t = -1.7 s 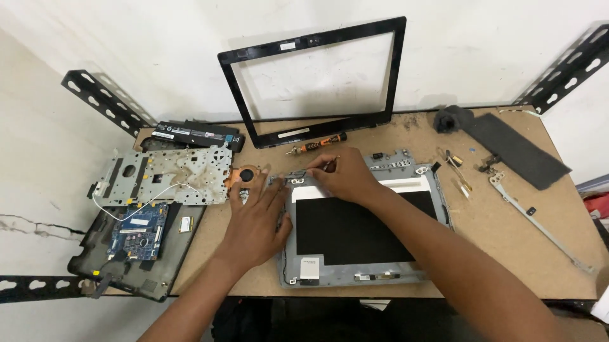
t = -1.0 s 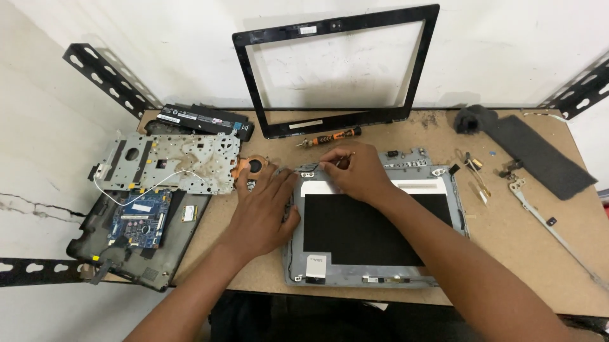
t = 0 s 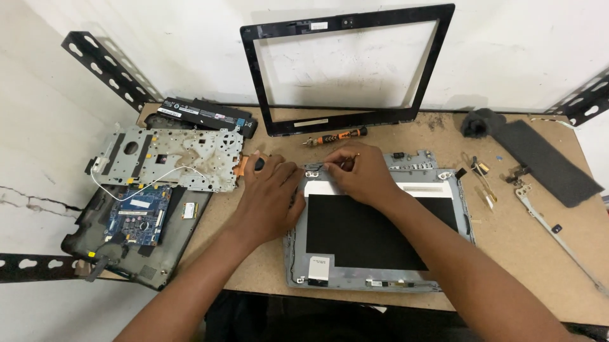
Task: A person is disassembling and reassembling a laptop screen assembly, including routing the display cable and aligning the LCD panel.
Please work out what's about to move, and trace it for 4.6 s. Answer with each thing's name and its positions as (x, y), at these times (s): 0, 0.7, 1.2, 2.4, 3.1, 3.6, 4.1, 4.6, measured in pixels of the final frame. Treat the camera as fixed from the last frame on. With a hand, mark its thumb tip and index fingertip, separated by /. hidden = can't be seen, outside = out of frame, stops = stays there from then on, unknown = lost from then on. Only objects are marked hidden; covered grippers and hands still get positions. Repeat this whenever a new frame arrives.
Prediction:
left hand: (302, 190)/(303, 172) (311, 184)/(305, 171) (311, 183)/(303, 172) (313, 181)/(301, 174) (311, 177)/(300, 176) (310, 176)/(299, 177) (308, 179)/(300, 177) (307, 181)/(302, 177)

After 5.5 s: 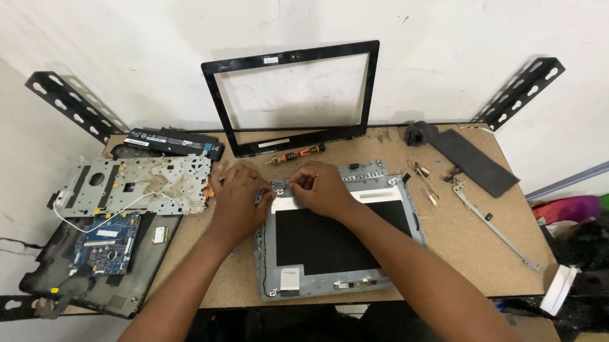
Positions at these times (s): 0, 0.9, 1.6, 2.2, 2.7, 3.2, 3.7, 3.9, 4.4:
thin black display cable: (280, 184) (276, 185) (280, 185) (263, 192) stops
left hand: (271, 193)/(268, 193) (265, 199)/(262, 195) (275, 214)/(262, 201) stops
right hand: (290, 186)/(290, 183) (291, 185)/(289, 181) (297, 178)/(298, 174) (274, 203)/(271, 193) (272, 200)/(268, 193) stops

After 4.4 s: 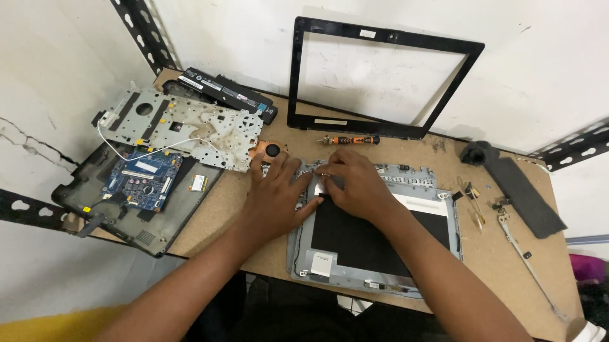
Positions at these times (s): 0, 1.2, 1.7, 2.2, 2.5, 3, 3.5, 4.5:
right hand: (326, 178)/(318, 174) (325, 179)/(319, 174) (322, 180)/(319, 172) (321, 180)/(317, 175) (322, 179)/(318, 175) (322, 177)/(321, 177) (321, 171)/(320, 168) (312, 172)/(314, 168)

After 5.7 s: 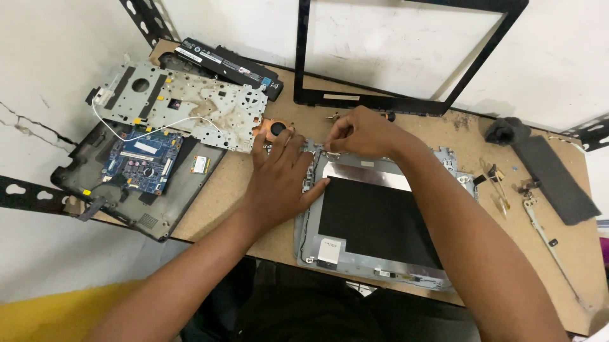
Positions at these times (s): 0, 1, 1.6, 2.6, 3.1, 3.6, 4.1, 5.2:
thin black display cable: (319, 152) (319, 151) (316, 153) (316, 155) (314, 154) (316, 150) (317, 150) (329, 145)
left hand: (327, 179)/(308, 159) (325, 177)/(310, 159) (322, 176)/(309, 166) (323, 176)/(311, 169) (322, 177)/(312, 169) (322, 176)/(311, 168) (323, 177)/(312, 167) (306, 167)/(317, 162)
right hand: (321, 152)/(326, 153) (317, 154)/(327, 153) (314, 161)/(325, 150) (316, 162)/(325, 150) (319, 164)/(326, 147) (319, 161)/(329, 147) (314, 156)/(328, 148) (347, 154)/(342, 150)

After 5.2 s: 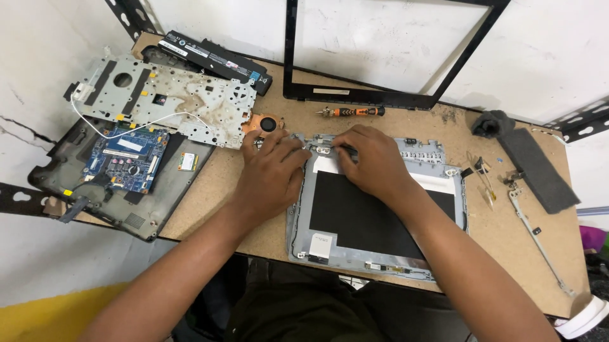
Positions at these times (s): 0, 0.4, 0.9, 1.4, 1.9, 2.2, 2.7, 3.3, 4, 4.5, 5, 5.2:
thin black display cable: (321, 141) (326, 141) (330, 145) (334, 149) (335, 152) (329, 151) (335, 151) (344, 150) (344, 154) (347, 155) stops
left hand: (298, 163)/(309, 158) (319, 174)/(324, 153) (323, 179)/(326, 151) (329, 179)/(325, 150) (336, 178)/(328, 151) (330, 176)/(323, 153) (327, 174)/(321, 155) (330, 171)/(329, 154) (329, 170)/(331, 153) (328, 170)/(330, 156) (337, 175)/(331, 155) (339, 176)/(331, 155)
right hand: (339, 149)/(334, 145) (341, 149)/(335, 146) (343, 154)/(338, 153) (344, 160)/(341, 159) (341, 162)/(339, 157) (342, 162)/(337, 158) (347, 162)/(340, 154) (366, 169)/(360, 156) (368, 167)/(356, 163) (372, 167)/(362, 158) (385, 169)/(377, 158) (387, 166)/(379, 157)

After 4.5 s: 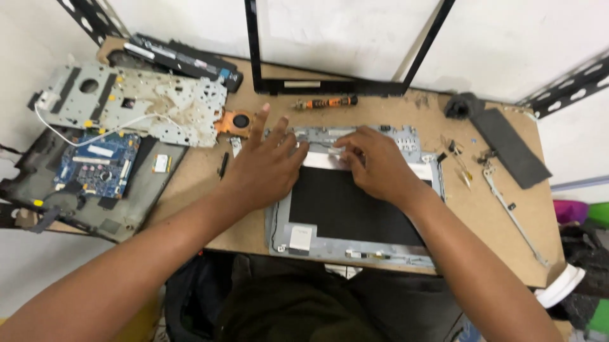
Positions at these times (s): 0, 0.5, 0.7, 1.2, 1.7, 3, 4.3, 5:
left hand: (301, 162)/(303, 148) (310, 166)/(303, 147) (312, 166)/(304, 147) (312, 168)/(306, 145) (311, 167)/(310, 147) (319, 169)/(312, 149) (315, 142)/(317, 139) (298, 138)/(303, 126)
right hand: (345, 156)/(335, 147) (359, 158)/(350, 147) (360, 154)/(352, 146) (359, 148)/(347, 143) (360, 145)/(348, 142) (351, 148)/(347, 144) stops

